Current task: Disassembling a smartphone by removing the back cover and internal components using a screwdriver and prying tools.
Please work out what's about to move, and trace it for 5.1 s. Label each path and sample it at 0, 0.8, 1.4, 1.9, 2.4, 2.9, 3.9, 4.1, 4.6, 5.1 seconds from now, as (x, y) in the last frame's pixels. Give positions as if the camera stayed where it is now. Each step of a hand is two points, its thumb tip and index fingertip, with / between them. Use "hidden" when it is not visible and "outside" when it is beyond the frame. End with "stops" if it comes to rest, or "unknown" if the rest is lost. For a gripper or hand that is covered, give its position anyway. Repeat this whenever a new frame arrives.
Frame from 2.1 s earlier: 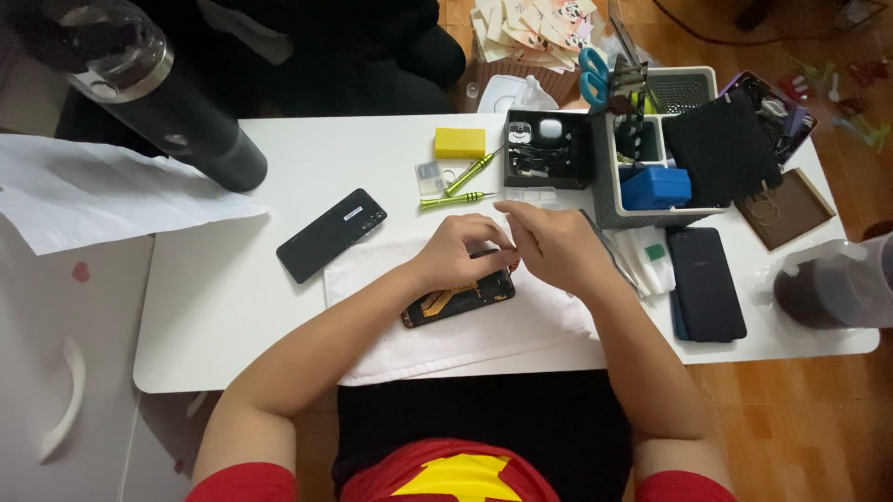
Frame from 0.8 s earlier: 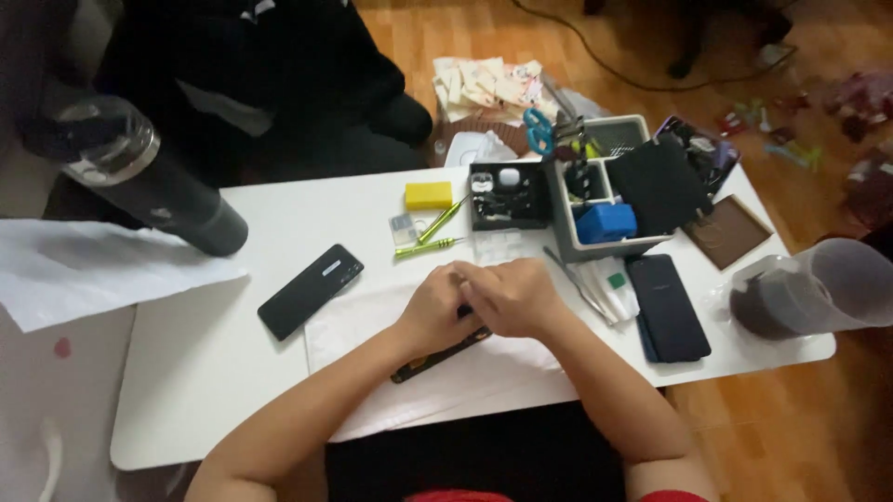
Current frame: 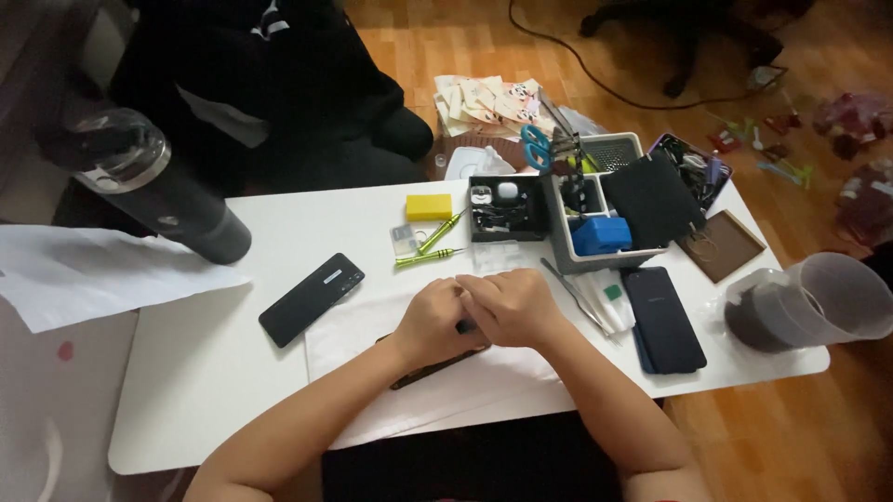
left hand: (497, 331)/(468, 317) (501, 332)/(475, 310) (494, 323)/(481, 320) (487, 327)/(482, 311) (484, 321)/(485, 310) (486, 325)/(492, 305) (484, 326)/(487, 312) stops
right hand: (470, 292)/(460, 281) (473, 287)/(460, 273) (473, 280)/(460, 268) stops

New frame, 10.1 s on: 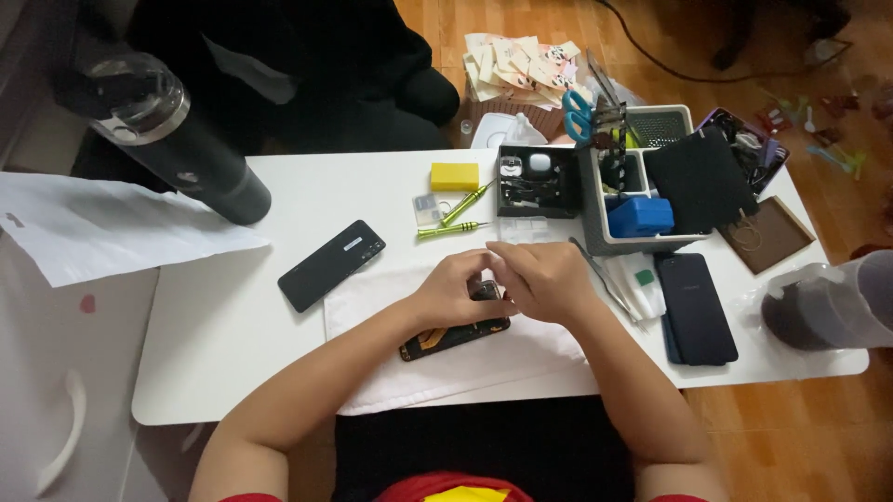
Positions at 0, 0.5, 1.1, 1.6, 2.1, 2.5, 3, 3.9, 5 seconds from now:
red precision screwdriver: (505, 294) (504, 293) (506, 294) (505, 295) (503, 295) (514, 298) (527, 302) (553, 314) (493, 297)
left hand: (519, 310)/(507, 285) (510, 307)/(505, 293) (518, 307)/(500, 286) (516, 308)/(516, 288) (515, 309)/(504, 300) (514, 318)/(482, 285) (498, 359)/(499, 279) (502, 334)/(504, 263) (511, 291)/(499, 287)
right hand: (501, 257)/(488, 246) (500, 255)/(492, 244) (502, 254)/(492, 243) (499, 255)/(489, 246) (498, 256)/(489, 245) (491, 264)/(484, 250) (529, 286)/(518, 260) (567, 309)/(571, 304) (499, 282)/(497, 237)

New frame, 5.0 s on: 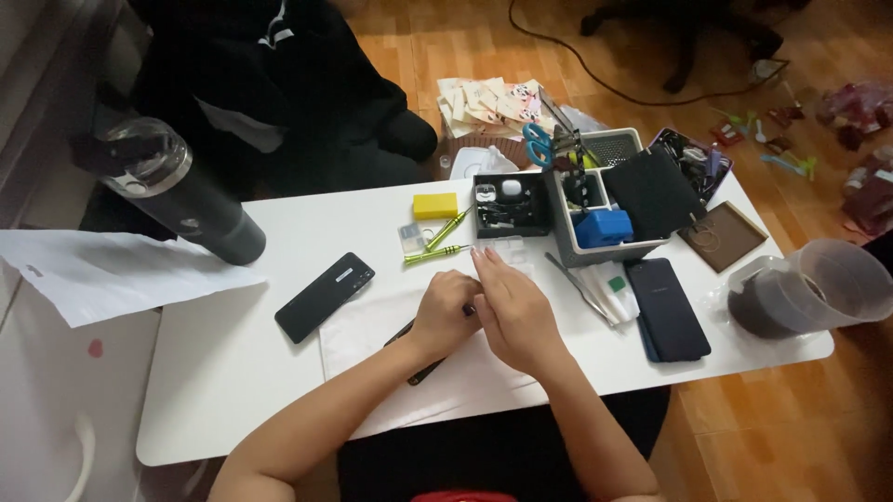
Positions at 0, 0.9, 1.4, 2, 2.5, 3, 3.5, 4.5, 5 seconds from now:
left hand: (494, 305)/(483, 303) (501, 308)/(482, 299) (509, 321)/(488, 288) (493, 311)/(493, 308) (494, 312)/(492, 299) (495, 309)/(503, 305) (498, 313)/(496, 304) (499, 303)/(491, 286) (501, 310)/(505, 290)
right hand: (479, 295)/(474, 254) (488, 281)/(482, 241) (491, 283)/(485, 241) (496, 285)/(489, 242) stops

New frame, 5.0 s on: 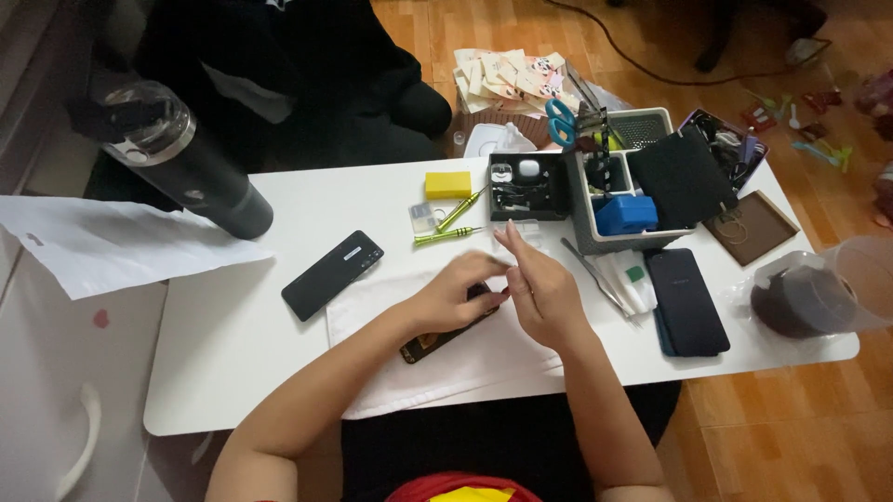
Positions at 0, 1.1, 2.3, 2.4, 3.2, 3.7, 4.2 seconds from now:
opened smartphone with orange flex cables: (446, 323) (442, 321) (462, 297) stops
red precision screwdriver: (505, 291) (502, 293) (504, 256) stops
left hand: (514, 298)/(519, 277) (513, 310)/(508, 278) (482, 321)/(471, 253) stops
right hand: (516, 269)/(511, 224) (515, 270)/(509, 227) (538, 221)/(521, 245) (534, 223)/(519, 246) (536, 221)/(522, 241) (524, 227)/(518, 244) (525, 228)/(517, 243)

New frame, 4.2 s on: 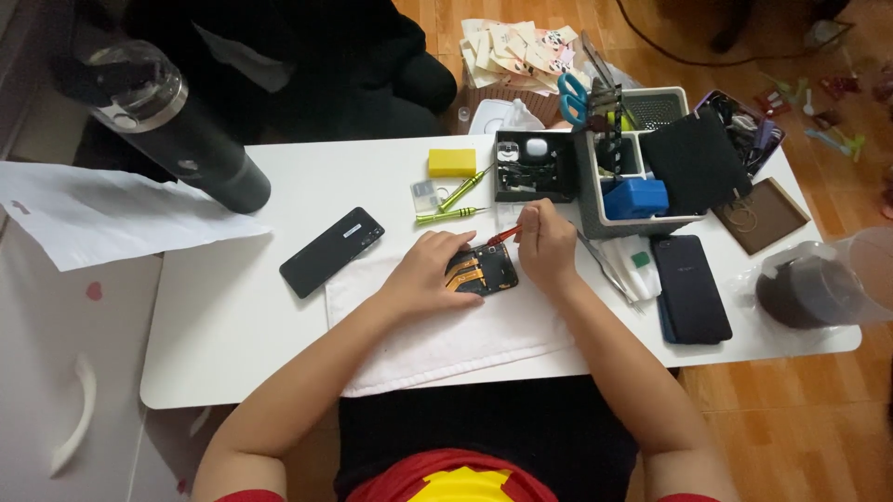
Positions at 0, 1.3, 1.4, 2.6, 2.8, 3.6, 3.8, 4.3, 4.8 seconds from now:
left hand: (478, 302)/(474, 234) (474, 240)/(478, 234) (481, 247)/(471, 233) (483, 242)/(479, 237) (485, 238)/(478, 223) (488, 242)/(484, 224) (483, 244)/(490, 234) (488, 248)/(478, 231) (491, 246)/(484, 229)
right hand: (530, 209)/(521, 225) (474, 216)/(456, 183) (468, 218)/(452, 184) (480, 213)/(463, 175) (480, 214)/(463, 175) (484, 211)/(471, 173) stops

